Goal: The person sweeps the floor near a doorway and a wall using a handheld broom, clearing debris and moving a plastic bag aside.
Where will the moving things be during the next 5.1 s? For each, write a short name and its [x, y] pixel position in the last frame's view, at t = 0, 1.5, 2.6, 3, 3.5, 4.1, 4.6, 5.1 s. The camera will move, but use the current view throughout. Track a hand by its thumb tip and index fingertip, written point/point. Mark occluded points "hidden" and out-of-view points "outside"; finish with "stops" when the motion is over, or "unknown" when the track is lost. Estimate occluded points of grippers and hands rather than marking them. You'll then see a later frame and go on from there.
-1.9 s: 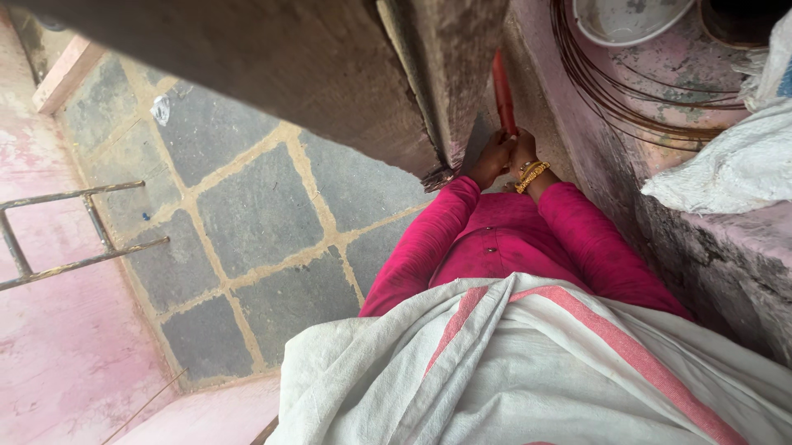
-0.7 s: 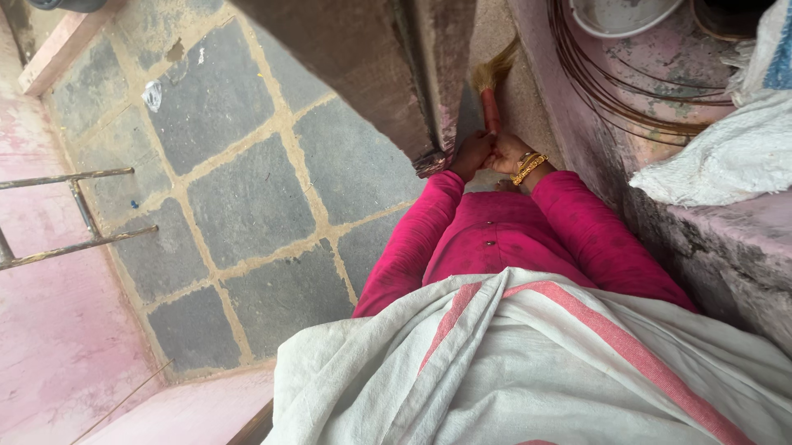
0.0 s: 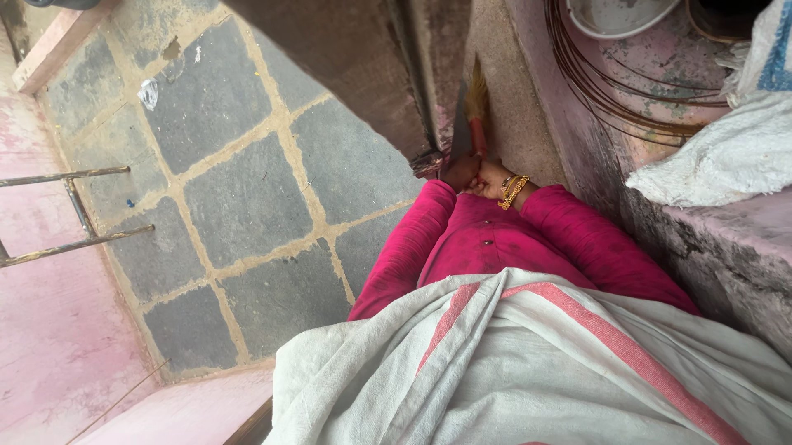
straw broom with red handle: [478, 121] [457, 140] [473, 125] [493, 69] [476, 116] [481, 66] [458, 128] [457, 56]
left hand: [482, 150]/[485, 156] [489, 151]/[492, 149] [505, 143]/[512, 144] [511, 144]/[517, 141] [510, 140]/[515, 139] [499, 147]/[502, 144] [486, 151]/[491, 150] [483, 157]/[481, 149]
right hand: [468, 158]/[462, 167] [478, 153]/[470, 155] [503, 130]/[502, 133] [512, 111]/[510, 110] [516, 118]/[512, 121] [501, 121]/[511, 106] [482, 130]/[480, 131] [474, 118]/[481, 101]

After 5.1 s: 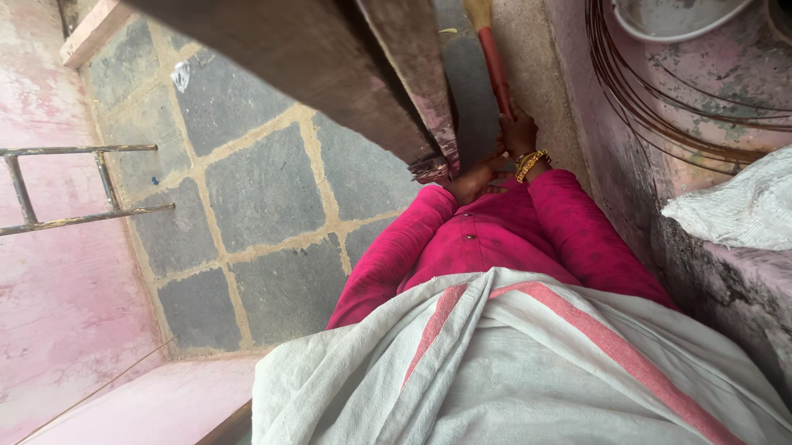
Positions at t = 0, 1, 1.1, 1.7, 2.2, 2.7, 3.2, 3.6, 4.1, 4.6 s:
straw broom with red handle: [490, 49] [474, 72] [469, 94] [503, 59] [507, 81] [525, 70] [517, 63] [537, 92] [539, 93] hidden
left hand: [508, 155]/[506, 148] [515, 159]/[516, 153] [515, 159]/[517, 155] [525, 164]/[522, 148] [528, 171]/[528, 144] [525, 175]/[534, 161] [529, 178]/[532, 161] [527, 181]/[529, 158] [526, 168]/[531, 151] [523, 158]/[528, 144]
right hand: [502, 115]/[511, 98] [496, 122]/[506, 107] [496, 126]/[502, 113] [513, 110]/[524, 97] [521, 108]/[528, 113] [540, 123]/[536, 130] [521, 120]/[522, 124] [521, 128]/[522, 135] [536, 120]/[537, 122] [508, 119]/[505, 120]

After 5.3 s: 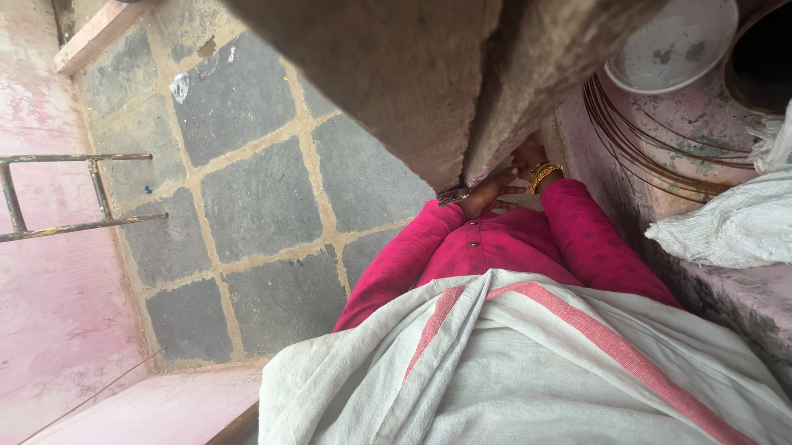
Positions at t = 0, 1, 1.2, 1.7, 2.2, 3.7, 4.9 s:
straw broom with red handle: hidden [516, 126] [510, 121] [488, 140] [514, 73] [514, 121] [505, 135]
left hand: [516, 170]/[524, 166] [521, 175]/[523, 171] [519, 171]/[524, 167] [518, 164]/[520, 161] [524, 164]/[536, 163] [524, 192]/[532, 189] [518, 223]/[523, 208]
right hand: [516, 129]/[510, 135] [501, 149]/[506, 153] [506, 136]/[505, 136] [510, 159]/[505, 148] [521, 119]/[530, 107] [526, 151]/[524, 151] [545, 189]/[544, 172]

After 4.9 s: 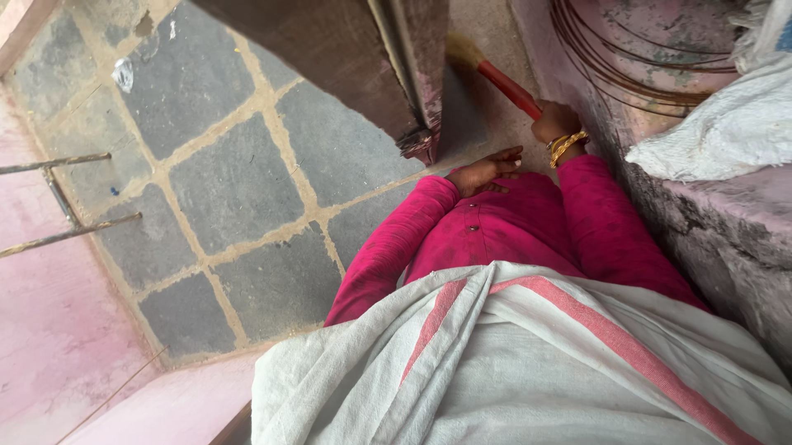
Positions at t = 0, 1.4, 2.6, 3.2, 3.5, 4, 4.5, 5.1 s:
straw broom with red handle: [493, 74] [475, 110] [463, 120] [508, 84] [469, 114] [493, 82] [468, 110] [464, 107]
left hand: [518, 165]/[521, 150] [501, 185]/[506, 172] [496, 174]/[502, 170] [502, 174]/[510, 159] [498, 191]/[503, 183] [506, 185]/[510, 171] [498, 181]/[500, 171] [493, 166]/[497, 165]
right hand: [541, 126]/[538, 108] [500, 168]/[511, 151] [498, 160]/[502, 147] [517, 154]/[531, 136] [499, 187]/[506, 159] [521, 157]/[526, 131] [502, 165]/[506, 146] [495, 160]/[502, 143]

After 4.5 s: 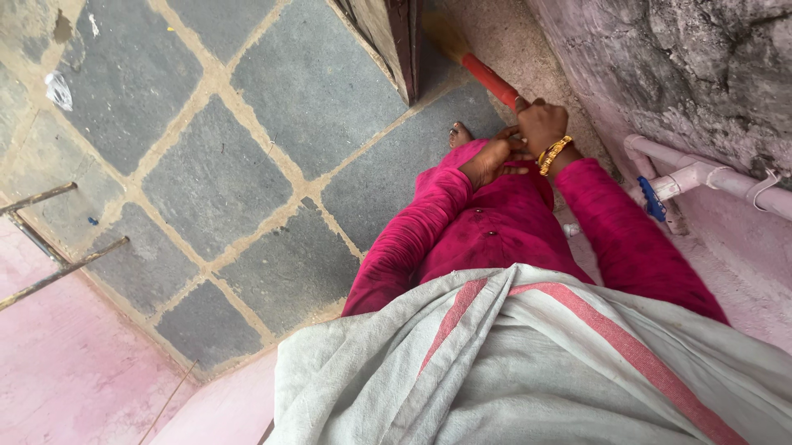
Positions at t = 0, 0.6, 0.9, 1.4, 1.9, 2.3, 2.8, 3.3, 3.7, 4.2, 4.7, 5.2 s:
straw broom with red handle: [478, 68] [473, 66] [472, 92] [484, 59] [477, 94] [474, 99] [501, 78] [507, 108] [538, 104] [559, 109] [520, 126] [540, 126]
left hand: [525, 140]/[523, 128] [518, 125]/[520, 123] [530, 136]/[533, 136] [531, 132]/[535, 128] [526, 142]/[530, 140] [527, 137]/[535, 135] [532, 128]/[540, 133] [540, 151]/[548, 164] [560, 153]/[564, 155] [561, 154]/[566, 156] [560, 149]/[571, 155] [566, 139]/[575, 142]
right hand: [525, 122]/[525, 99] [517, 117]/[521, 97] [522, 135]/[525, 110] [538, 113]/[538, 90] [530, 132]/[530, 115] [541, 120]/[536, 105] [539, 122]/[545, 112] [539, 157]/[545, 144] [594, 158]/[591, 139] [576, 170]/[570, 155] [573, 169]/[563, 158] [558, 154]/[556, 155]

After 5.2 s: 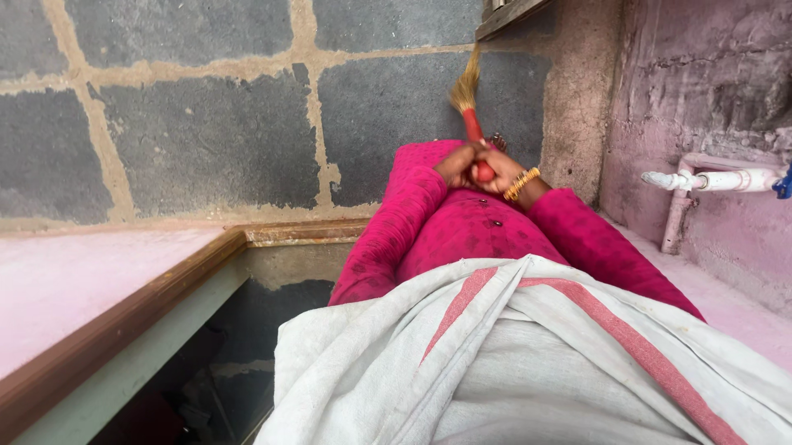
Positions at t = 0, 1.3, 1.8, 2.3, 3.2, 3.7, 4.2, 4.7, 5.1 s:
straw broom with red handle: [470, 119] [440, 80] [459, 84] [388, 46] [360, 7] [377, 54] [361, 22] [346, 33] [365, 43]
left hand: [484, 144]/[489, 152] [474, 131]/[478, 134] [481, 126]/[482, 136] [434, 93]/[438, 95] [404, 72]/[408, 72] [396, 71]/[400, 81] [395, 56]/[398, 61] [393, 64]/[394, 71] [390, 60]/[391, 69]
right hand: [471, 154]/[469, 154] [461, 144]/[458, 147] [462, 132]/[457, 133] [422, 94]/[414, 98] [392, 72]/[384, 75] [382, 77]/[375, 92] [383, 63]/[373, 71] [377, 70]/[369, 80] [378, 69]/[370, 77]

